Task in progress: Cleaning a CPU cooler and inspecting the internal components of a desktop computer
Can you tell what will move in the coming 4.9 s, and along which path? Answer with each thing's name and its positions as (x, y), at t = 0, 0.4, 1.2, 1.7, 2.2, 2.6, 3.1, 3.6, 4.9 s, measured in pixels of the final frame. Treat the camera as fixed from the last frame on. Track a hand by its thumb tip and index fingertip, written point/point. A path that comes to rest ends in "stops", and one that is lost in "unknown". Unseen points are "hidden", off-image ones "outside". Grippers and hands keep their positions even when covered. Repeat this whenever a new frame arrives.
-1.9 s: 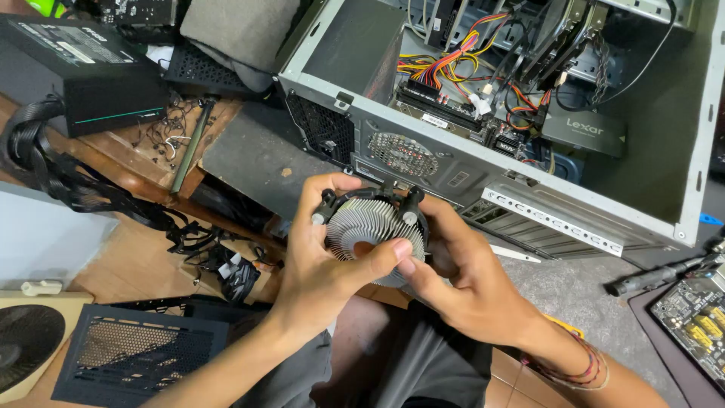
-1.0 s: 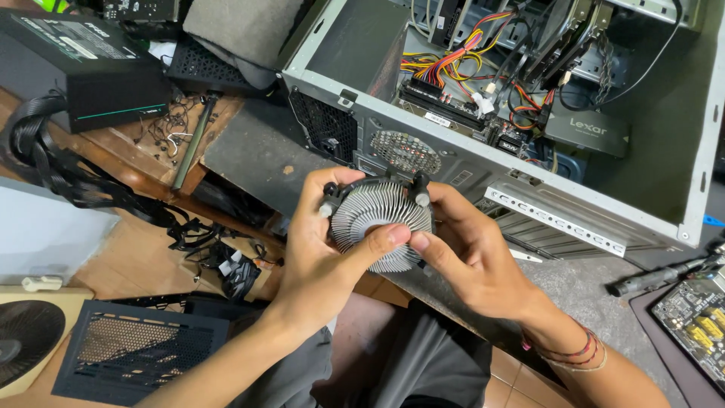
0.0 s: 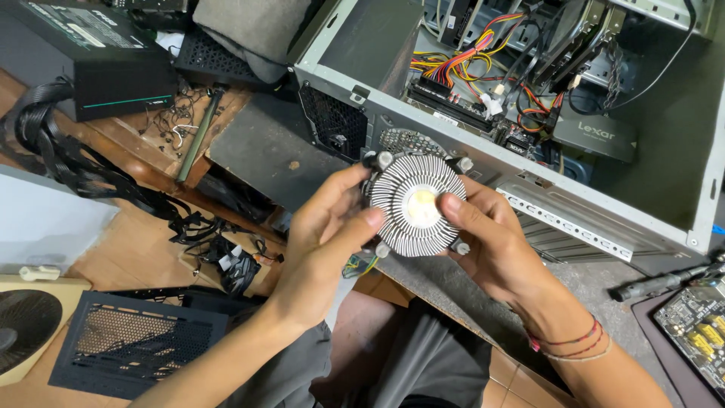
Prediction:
round finned heatsink with copper core: (418, 205) (422, 196) (430, 195) (444, 202) (429, 210) (437, 203) (402, 228) (421, 239) (436, 254)
black cooler fan with push-pin frame: (415, 205) (418, 199) (420, 198) (440, 188) (430, 191) (431, 192) (401, 227) (395, 239) (415, 250)
left hand: (380, 215)/(386, 170) (398, 240)/(379, 166) (413, 238)/(386, 163) (398, 234)/(384, 160) (384, 229)/(382, 166) (412, 263)/(387, 163) (360, 189)/(387, 201) (390, 213)/(402, 215) (407, 264)/(417, 211)
right hand: (443, 201)/(419, 196) (448, 189)/(418, 204) (448, 218)/(418, 200) (436, 240)/(428, 221) (419, 245)/(459, 196) (429, 237)/(423, 211) (404, 256)/(421, 192) (408, 290)/(419, 191) (426, 312)/(439, 198)

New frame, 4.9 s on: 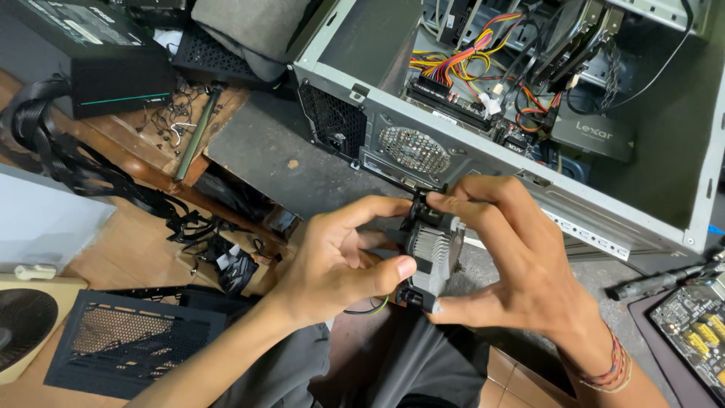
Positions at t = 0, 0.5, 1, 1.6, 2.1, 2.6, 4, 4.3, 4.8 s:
round finned heatsink with copper core: (436, 255) (463, 242) (432, 240) (415, 233) (407, 235) (404, 239) (422, 234) (420, 233) (413, 245)
black cooler fan with push-pin frame: (415, 250) (401, 219) (401, 234) (389, 228) (392, 228) (391, 230) (389, 226) (385, 227) (390, 237)
left hand: (407, 265)/(417, 212) (374, 222)/(385, 196) (391, 241)/(398, 197) (394, 265)/(390, 184) (357, 231)/(380, 190) (346, 226)/(382, 192) (365, 221)/(375, 189) (351, 206)/(374, 192) (363, 210)/(386, 199)
right hand: (426, 313)/(439, 199) (424, 285)/(466, 184) (412, 290)/(420, 192) (409, 284)/(421, 185) (398, 286)/(427, 186) (389, 289)/(418, 193) (411, 285)/(432, 183) (412, 280)/(424, 188) (423, 295)/(403, 203)

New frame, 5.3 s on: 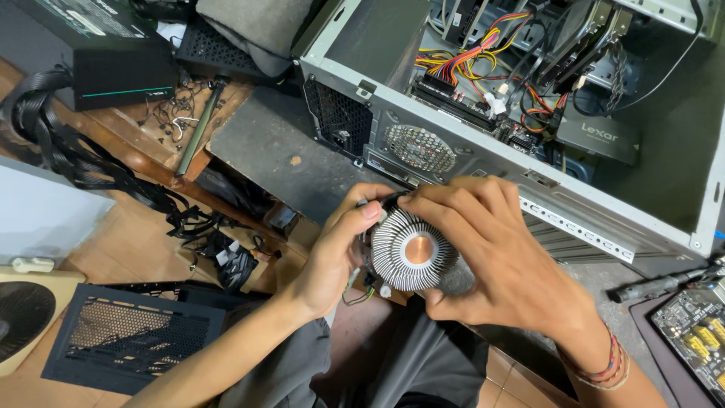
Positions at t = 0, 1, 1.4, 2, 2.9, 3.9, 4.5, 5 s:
round finned heatsink with copper core: (412, 248) (415, 256) (405, 271) (405, 275) (398, 263) (400, 262) (383, 267) (388, 269)
left hand: (373, 207)/(395, 199) (414, 283)/(398, 216) (412, 292)/(399, 223) (412, 291)/(398, 223) (415, 275)/(390, 210) (411, 292)/(386, 207) (387, 300)/(381, 213) (398, 302)/(382, 215)
right hand: (420, 292)/(405, 207) (443, 251)/(430, 203) (430, 270)/(418, 235) (426, 259)/(420, 230) (407, 302)/(409, 219) (394, 299)/(407, 219) (424, 304)/(429, 247) (428, 292)/(437, 260)

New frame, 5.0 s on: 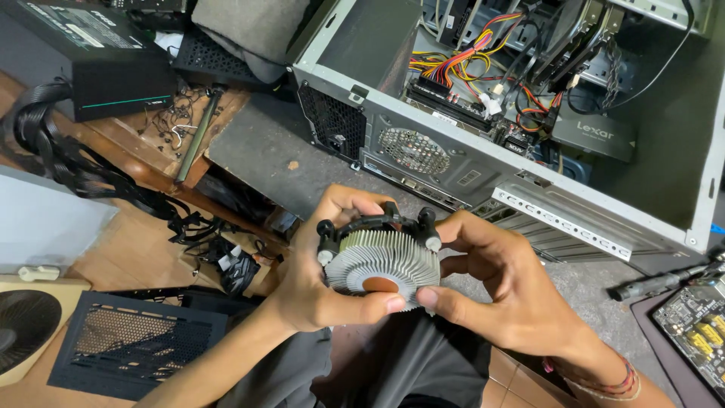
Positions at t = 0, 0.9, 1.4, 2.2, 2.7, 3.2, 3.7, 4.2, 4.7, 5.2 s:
round finned heatsink with copper core: (381, 271) (393, 267) (390, 261) (391, 254) (390, 257) (386, 245) (381, 230) (384, 230) (384, 232) (379, 229)
black cooler fan with push-pin frame: (379, 244) (388, 246) (385, 253) (383, 249) (382, 249) (380, 240) (373, 228) (376, 228) (377, 230) (372, 220)
left hand: (390, 304)/(373, 218) (376, 274)/(382, 223) (375, 220)/(383, 217) (388, 217)/(387, 211) (383, 210)/(382, 209) (386, 213)/(378, 214) (367, 192)/(367, 197) (364, 181)/(363, 192) (366, 186)/(365, 193) (354, 188)/(359, 187)
right hand: (420, 293)/(430, 261) (425, 288)/(443, 264) (389, 317)/(392, 209) (401, 293)/(400, 206) (395, 296)/(396, 207) (392, 304)/(382, 196) (391, 257)/(378, 248) (402, 223)/(384, 230) (400, 228)/(379, 228) (414, 214)/(402, 206)

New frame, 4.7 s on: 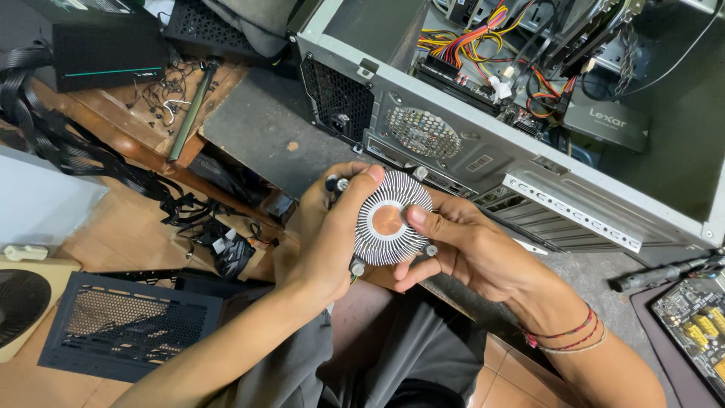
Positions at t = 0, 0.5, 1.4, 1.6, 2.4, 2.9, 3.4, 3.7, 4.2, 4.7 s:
round finned heatsink with copper core: (391, 219) (386, 216) (400, 222) (415, 225) (674, 132) outside (723, 35) outside outside outside
black cooler fan with push-pin frame: (383, 216) (379, 206) (395, 218) (408, 224) (665, 144) outside (718, 40) outside outside outside
left hand: (373, 170)/(372, 178) (362, 172)/(365, 171) (403, 168)/(401, 174) (431, 216)/(412, 186) (635, 205)/outside outside outside outside outside outside
right hand: (409, 216)/(385, 215) (425, 201)/(411, 193) (430, 209)/(418, 220) (448, 214)/(425, 227) outside outside outside outside outside outside

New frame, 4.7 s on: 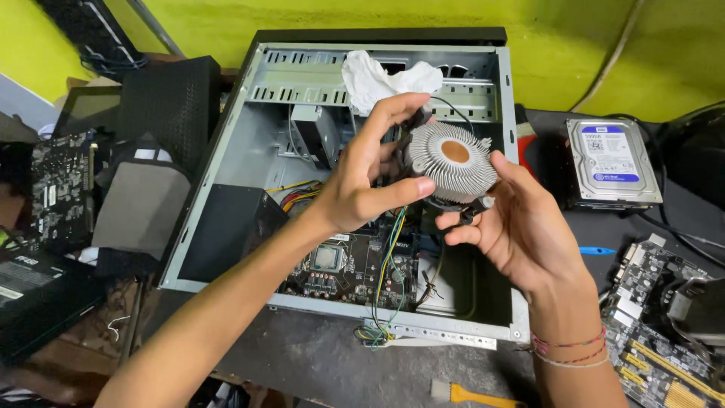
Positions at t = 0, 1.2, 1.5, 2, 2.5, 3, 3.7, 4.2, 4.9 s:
round finned heatsink with copper core: (450, 160) (418, 171) (412, 177) (414, 178) (418, 181) (412, 181) (411, 184) (414, 185) (445, 184)
black cooler fan with push-pin frame: (442, 173) (430, 178) (428, 180) (430, 181) (434, 185) (428, 184) (428, 187) (429, 187) (444, 191)
left hand: (425, 188)/(425, 105) (447, 206)/(433, 169) (440, 205)/(436, 159) (442, 213)/(442, 147) (445, 210)/(445, 151) (433, 211)/(437, 154) (428, 223)/(433, 149) (432, 223)/(436, 147) (412, 195)/(420, 125)
right hand: (491, 155)/(447, 158) (462, 189)/(458, 196) (450, 211)/(438, 199) (454, 207)/(444, 214) (459, 214)/(444, 209) (451, 207)/(443, 211) (446, 214)/(446, 225) (450, 206)/(451, 218) (462, 181)/(447, 193)

